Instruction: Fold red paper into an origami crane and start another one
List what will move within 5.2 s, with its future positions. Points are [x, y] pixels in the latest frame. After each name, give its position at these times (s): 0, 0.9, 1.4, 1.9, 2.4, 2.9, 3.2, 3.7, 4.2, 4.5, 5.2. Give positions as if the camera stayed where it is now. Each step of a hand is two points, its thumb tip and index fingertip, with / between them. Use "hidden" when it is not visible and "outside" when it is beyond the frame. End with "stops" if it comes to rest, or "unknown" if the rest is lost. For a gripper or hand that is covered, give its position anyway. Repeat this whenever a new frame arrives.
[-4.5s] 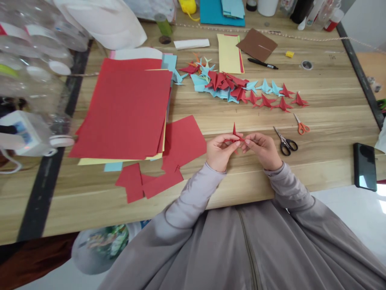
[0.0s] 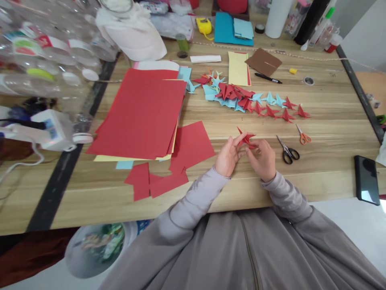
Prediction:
red origami crane: [246, 139] [250, 142] [250, 143] [248, 144] [248, 147] [249, 148] [249, 147] [248, 150] [259, 146] [270, 115] [261, 103]
left hand: [232, 135]/[249, 134] [246, 144]/[252, 139] [250, 148]/[249, 140] [250, 150]/[250, 148] [250, 149]/[249, 146] [249, 151]/[247, 146] [247, 149]/[245, 146] [244, 151]/[244, 148] [235, 142]/[237, 142] stops
right hand: [247, 149]/[248, 147] [254, 147]/[252, 147] [254, 149]/[249, 147] [253, 148]/[248, 148] [253, 149]/[248, 149] [258, 149]/[252, 149] [258, 148]/[254, 148] [255, 151]/[252, 150] [266, 149]/[262, 150] [274, 120]/[273, 123] [286, 111]/[285, 119]

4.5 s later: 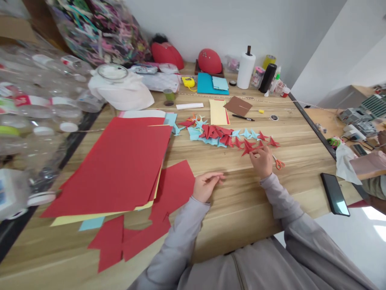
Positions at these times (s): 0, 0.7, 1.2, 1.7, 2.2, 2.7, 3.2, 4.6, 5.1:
red origami crane: [248, 148] [240, 138] stops
red paper square: [180, 184] [180, 184] [180, 184] [177, 180] [220, 178] [232, 189] [231, 180] [225, 172] [227, 174]
left hand: [221, 176]/[223, 175] [220, 176]/[222, 175] [213, 185]/[215, 178] [191, 189]/[192, 192] [232, 205]/[233, 203] [219, 202]/[227, 196] [220, 189]/[226, 187] [213, 183]/[213, 172] [234, 198]/[231, 183]
right hand: [251, 152]/[251, 154] [259, 145]/[260, 151] [256, 161]/[262, 172] [255, 162]/[262, 172] [239, 195]/[232, 190] [247, 193]/[240, 194] [243, 182]/[241, 181] [243, 174]/[243, 175] [241, 172]/[242, 167]

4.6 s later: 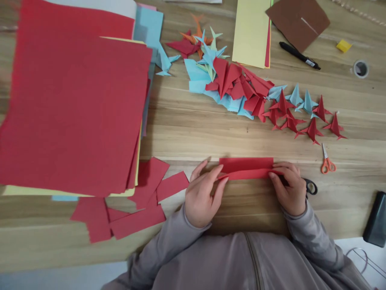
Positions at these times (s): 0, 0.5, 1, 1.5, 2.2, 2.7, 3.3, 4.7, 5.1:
left hand: [224, 178]/[227, 166] [250, 202]/[251, 183] [251, 201]/[245, 175] [251, 201]/[245, 174] [249, 199]/[244, 175] [249, 199]/[247, 176] [249, 200]/[247, 175] [253, 196]/[248, 173] [251, 194]/[248, 170]
right hand: [270, 172]/[270, 172] [268, 167]/[271, 159] [269, 169]/[277, 156] [267, 167]/[275, 155] [269, 167]/[276, 163] [269, 166]/[278, 163] [270, 166]/[270, 169] [261, 174]/[257, 166] [251, 183]/[248, 171]

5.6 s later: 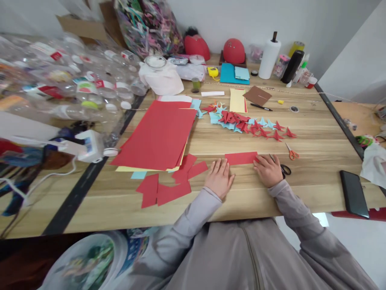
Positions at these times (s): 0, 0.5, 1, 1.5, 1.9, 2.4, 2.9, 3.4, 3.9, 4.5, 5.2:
red paper square: [241, 158] [240, 157] [240, 157] [240, 157] [240, 156] [241, 163] [242, 165] [240, 167] [239, 171] [233, 159] [227, 150]
black-handled scissors: [284, 168] [284, 168] [284, 168] [284, 168] [284, 168] [284, 168] [284, 168] [284, 168] [284, 168] [278, 167] [274, 165]
left hand: [234, 175]/[230, 163] [248, 176]/[245, 162] [237, 172]/[234, 163] [228, 166]/[229, 164] [233, 162]/[233, 162] [233, 166]/[234, 166] [237, 169]/[241, 168] [225, 170]/[232, 169] [225, 171]/[232, 171] [241, 164]/[240, 163] [235, 156]/[232, 153]
right hand: [255, 166]/[253, 163] [250, 168]/[250, 164] [248, 167]/[246, 165] [255, 164]/[255, 164] [247, 161]/[244, 160] [252, 164]/[249, 166] [250, 166]/[247, 166] [261, 166]/[258, 169] [253, 172]/[249, 174] [273, 170]/[271, 171] [272, 167]/[274, 168]

